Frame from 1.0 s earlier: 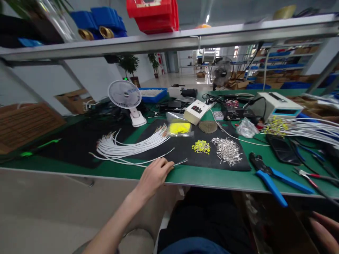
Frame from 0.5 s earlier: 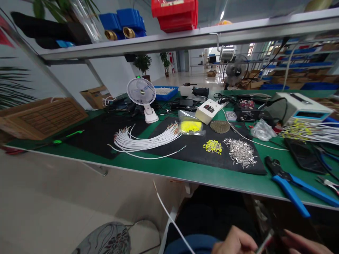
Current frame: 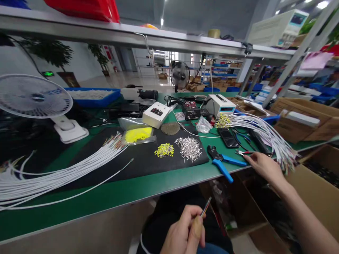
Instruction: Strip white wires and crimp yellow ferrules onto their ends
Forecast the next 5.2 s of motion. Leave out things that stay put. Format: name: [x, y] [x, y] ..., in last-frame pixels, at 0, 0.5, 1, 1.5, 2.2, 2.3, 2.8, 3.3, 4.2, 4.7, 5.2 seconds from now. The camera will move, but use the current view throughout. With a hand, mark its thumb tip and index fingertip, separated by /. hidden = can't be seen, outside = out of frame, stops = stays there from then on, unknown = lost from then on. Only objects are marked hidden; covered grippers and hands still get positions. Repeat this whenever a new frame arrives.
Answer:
white multi-core cable: outside [173, 240] [194, 238] [210, 240] [212, 240] [211, 239] [207, 236] [205, 234] [206, 233] [205, 232] [195, 230]
red-handled wire cutters: [246, 155] [278, 166] [296, 219] [285, 217] [284, 217] [285, 216] [287, 223] [279, 230] [277, 235] [280, 235] [272, 225]
right hand: [245, 156]/[251, 159] [273, 162]/[274, 170] [285, 224]/[281, 236] [263, 222]/[261, 233] [265, 225]/[264, 234] [267, 224]/[266, 235] [277, 230]/[271, 234] [274, 242]/[267, 253] [276, 246]/outside [275, 242]/outside [266, 228]/outside

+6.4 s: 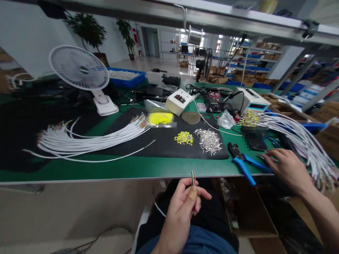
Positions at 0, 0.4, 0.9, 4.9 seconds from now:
white multi-core cable: [164, 215] [151, 212] [142, 208] [166, 227]
left hand: [196, 184]/[199, 185] [179, 183]/[185, 184] [185, 181]/[185, 172] [221, 221]/[221, 214]
right hand: [261, 156]/[264, 158] [190, 145]/[194, 145] [193, 175]/[193, 179] unknown

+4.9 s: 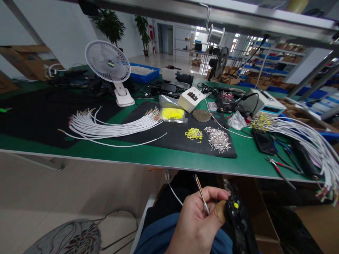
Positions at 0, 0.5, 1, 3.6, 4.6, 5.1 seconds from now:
white multi-core cable: [181, 203] [180, 200] [188, 215] [192, 203] [194, 206] [191, 202]
blue-handled crimping tool: hidden hidden [265, 193] [236, 219] [237, 224] [242, 233]
yellow ferrule: hidden hidden [259, 155] hidden hidden [229, 210]
left hand: [233, 203]/[231, 201] [230, 203]/[226, 200] [234, 211]/[235, 230] [218, 190]/[216, 193] [223, 202]/[222, 205] unknown

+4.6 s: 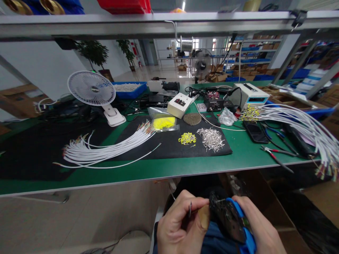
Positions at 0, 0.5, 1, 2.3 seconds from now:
white multi-core cable: [183, 215] [179, 211] [176, 208] [20, 109]
blue-handled crimping tool: [235, 222] [242, 230] [235, 226] [247, 158]
yellow ferrule: hidden [227, 209] [218, 199] [171, 48]
right hand: [238, 228]/[231, 201] [232, 226]/[229, 205] [223, 226]/[218, 204] [241, 162]/[250, 150]

